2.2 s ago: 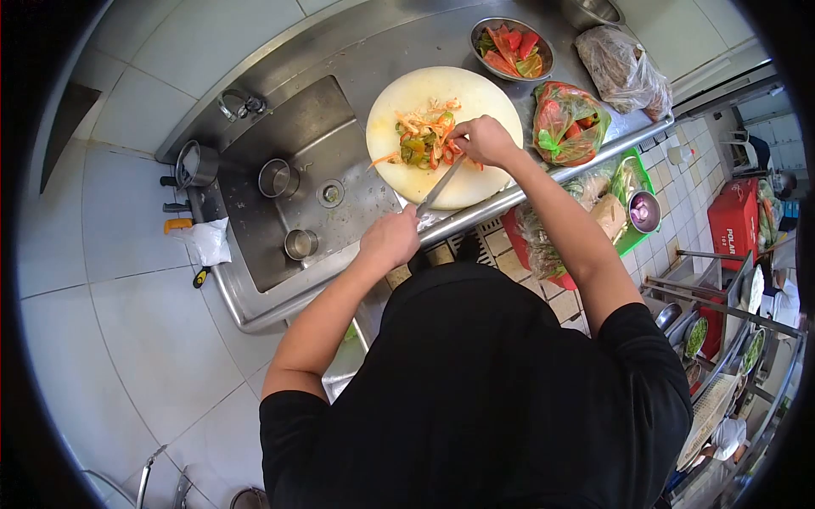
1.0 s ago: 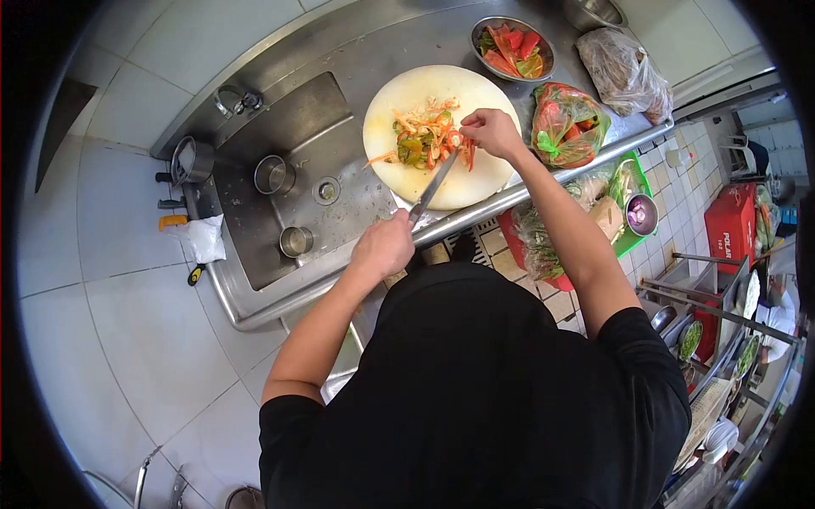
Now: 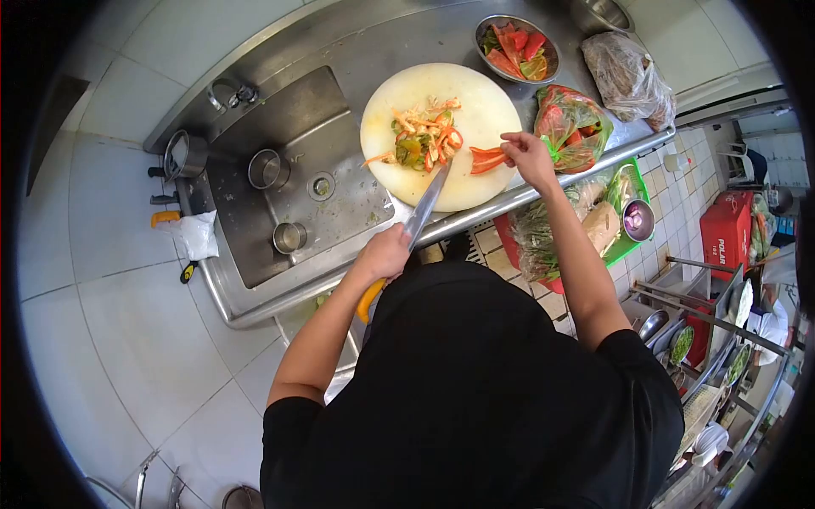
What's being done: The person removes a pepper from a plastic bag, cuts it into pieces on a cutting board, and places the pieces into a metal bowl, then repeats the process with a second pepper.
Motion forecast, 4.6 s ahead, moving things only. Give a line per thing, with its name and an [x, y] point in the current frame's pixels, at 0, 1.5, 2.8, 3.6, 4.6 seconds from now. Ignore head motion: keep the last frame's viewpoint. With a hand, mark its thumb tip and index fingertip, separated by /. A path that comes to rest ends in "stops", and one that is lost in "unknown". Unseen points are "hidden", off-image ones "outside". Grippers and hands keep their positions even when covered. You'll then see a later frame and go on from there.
chef's knife with orange handle: [420, 214] [437, 173] [428, 198] [436, 197] [449, 187]
red pepper piece: [488, 159] [505, 57] stops
small orange-red pepper: hidden [483, 173] [468, 164] stops
left hand: [408, 234]/[404, 239] [427, 196]/[418, 194] [411, 224]/[410, 217] [422, 225]/[414, 219] [435, 209]/[435, 199]
right hand: [505, 145]/[503, 141] [484, 187]/[496, 171] [473, 171]/[471, 156] [472, 181]/[478, 165] [473, 181]/[479, 164]

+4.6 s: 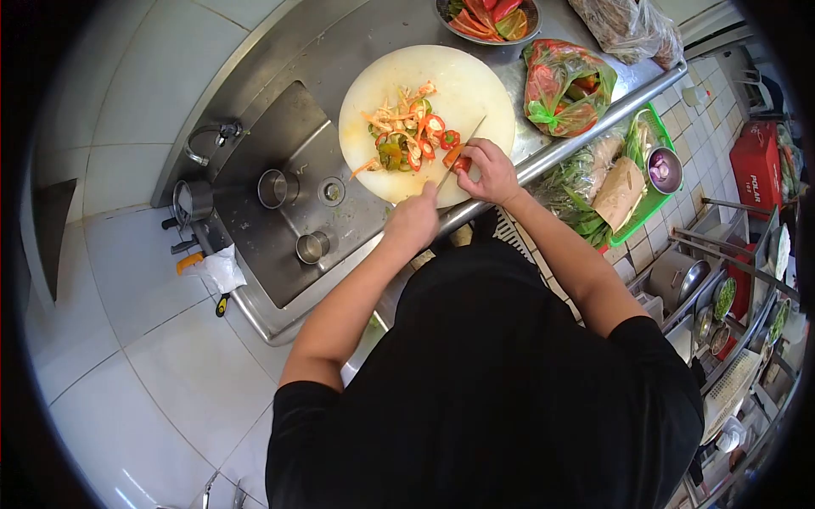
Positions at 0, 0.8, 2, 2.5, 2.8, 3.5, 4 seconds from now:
chef's knife with orange handle: [441, 182] [428, 203] [428, 217] [424, 211] [425, 205] [413, 203] [399, 192]
small orange-red pepper: [457, 159] [474, 158] [473, 158] [470, 153] [471, 151] [484, 143] [455, 146]
left hand: [430, 209]/[428, 198] [418, 227]/[410, 228] [419, 237]/[424, 239] [414, 224]/[413, 233] [412, 220]/[411, 230] [396, 233]/[392, 238] [385, 219]/[384, 229]
right hand: [464, 171]/[466, 153] [480, 165]/[483, 134] [477, 176]/[473, 143] [480, 172]/[476, 152] [484, 170]/[478, 155] [490, 135]/[492, 129] [456, 160]/[465, 125]

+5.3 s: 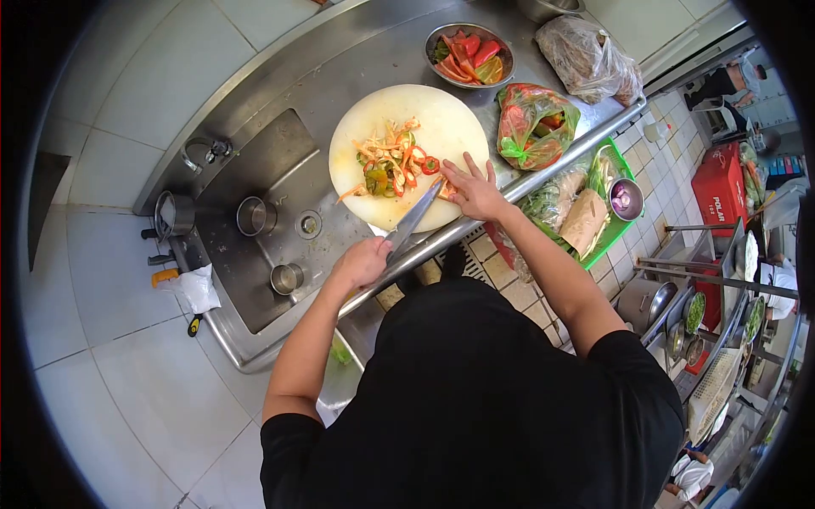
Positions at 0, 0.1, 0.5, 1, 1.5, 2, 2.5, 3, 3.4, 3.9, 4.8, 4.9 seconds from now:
chef's knife with orange handle: [406, 227] [403, 228] [406, 239] [401, 239] [402, 228] [418, 231] [410, 225] [404, 222] [436, 208] [415, 193] [419, 189] [419, 187]
small orange-red pepper: [448, 190] [448, 191] [446, 188] [443, 184] [445, 179] [444, 175] [451, 173] hidden hidden hidden hidden hidden
left hand: [390, 243]/[384, 254] [388, 245]/[387, 259] [399, 248]/[402, 263] [392, 246]/[394, 261] [388, 243]/[384, 258] [403, 251]/[397, 263] [394, 249]/[388, 257] [389, 251]/[384, 258] [424, 230]/[416, 231] [407, 214]/[397, 217] stops
right hand: [452, 199]/[443, 169] [452, 199]/[443, 169] [450, 202]/[444, 168] [448, 198]/[444, 180] [438, 157]/[440, 140] [457, 182]/[460, 180] [458, 180]/[467, 182] [533, 117]/[539, 111] [547, 121]/[544, 99] [543, 119]/[564, 108] [556, 115]/[563, 107] [549, 122]/[563, 115]

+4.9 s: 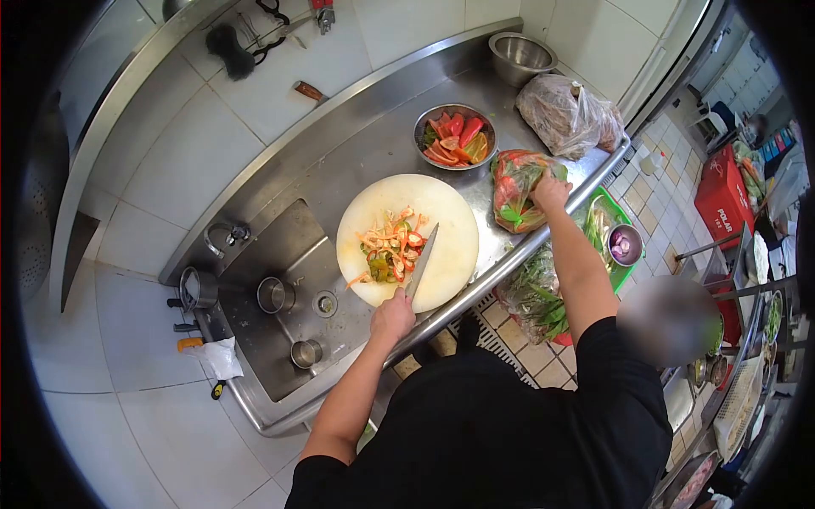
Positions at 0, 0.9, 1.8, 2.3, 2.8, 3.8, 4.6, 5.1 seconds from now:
chef's knife with orange handle: [418, 271] [410, 271] [418, 299] [424, 285] [411, 293] [416, 288] [421, 292] [430, 260]
long red pepper: hidden [460, 254] [446, 275] [444, 276] [448, 266] [434, 252] [444, 253] [444, 254]
left hand: [411, 299]/[403, 300] [405, 297]/[398, 296] [407, 335]/[405, 327] [419, 320]/[416, 306] [403, 319]/[395, 314] [411, 311]/[403, 308] [413, 322]/[405, 320] [424, 280]/[416, 277]
right hand: [535, 189]/[548, 178] [453, 267]/[458, 238] [439, 280]/[436, 265] [438, 281]/[435, 268] [454, 288]/[446, 271] [435, 262]/[438, 239] [443, 265]/[443, 253] [443, 265]/[443, 253]

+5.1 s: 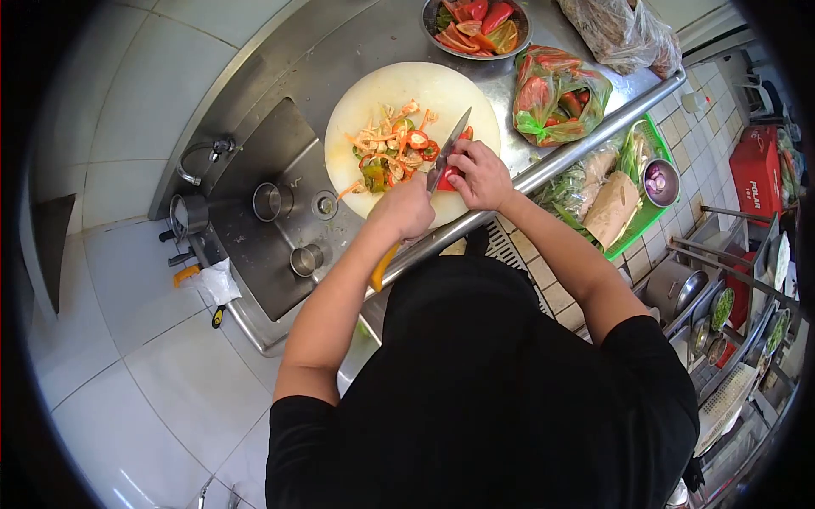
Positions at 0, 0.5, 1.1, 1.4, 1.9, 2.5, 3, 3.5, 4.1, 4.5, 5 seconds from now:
chef's knife with orange handle: [437, 171] [422, 207] [433, 215] [438, 191] [427, 210] [424, 231] [441, 221] [421, 219] [384, 230] [388, 211] [407, 236]
long red pepper: [455, 163] [456, 163] [454, 161] [462, 156] [464, 159] [467, 156] [469, 158] [471, 161] [475, 146] [445, 27] [445, 27]
red pepper half: hidden hidden hidden [438, 156] [438, 156] [438, 156] [438, 156] [438, 156] [438, 156] [438, 156] [441, 185]
left hand: [428, 197]/[419, 191] [414, 230]/[405, 221] [431, 239]/[421, 233] [435, 216]/[424, 213] [415, 233]/[409, 241] [413, 241]/[419, 251] [436, 230]/[439, 241] [401, 236]/[397, 247] [371, 260]/[374, 274] [385, 233]/[392, 240] [394, 265]/[392, 275]
right hand: [454, 177]/[454, 162] [456, 180]/[456, 165] [458, 179]/[458, 166] [466, 180]/[470, 167] [479, 172]/[478, 137] [477, 174]/[480, 137] [476, 177]/[477, 141] [482, 154]/[480, 150] [498, 143]/[498, 133] [448, 126]/[444, 101] [447, 190]/[448, 150]

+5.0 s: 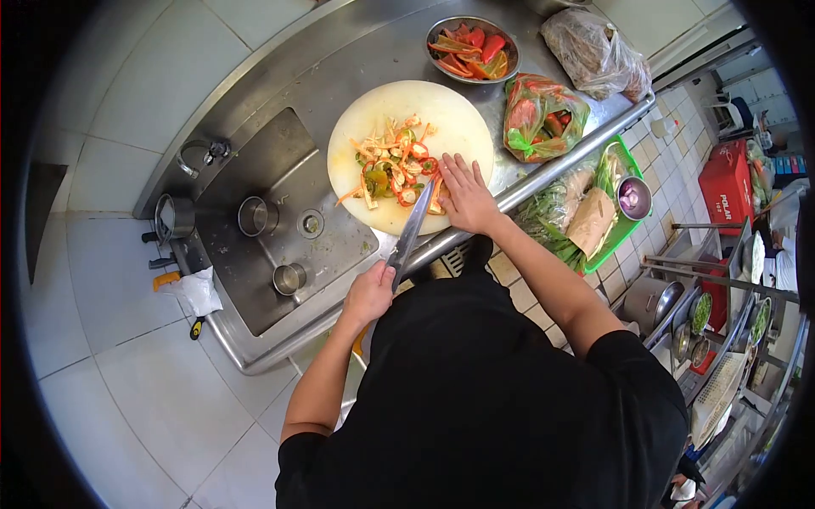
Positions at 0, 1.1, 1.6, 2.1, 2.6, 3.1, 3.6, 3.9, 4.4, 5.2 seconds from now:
chef's knife with orange handle: [406, 241] [412, 237] [393, 244] [395, 245] [421, 224] [443, 218] [424, 207] [420, 202] [414, 214] [417, 215]
red pepper with green stem: hidden hidden hidden hidden hidden hidden [564, 146] [509, 160] [442, 185] [442, 180]
left hand: [394, 269]/[390, 280] [406, 250]/[410, 266] [383, 257]/[381, 274] [380, 265]/[377, 282] [409, 254]/[405, 267] [431, 251]/[423, 248] [417, 231]/[409, 231] [413, 227]/[406, 228] [408, 249]/[402, 246] [410, 251]/[403, 242]
right hand: [444, 198]/[446, 161] [447, 198]/[438, 165] [447, 167]/[447, 166] [462, 182]/[465, 164] [543, 114]/[545, 114] [550, 123]/[555, 123] [562, 154]/[561, 138] [505, 172]/[518, 147] [443, 195]/[441, 177] [445, 191]/[441, 173]

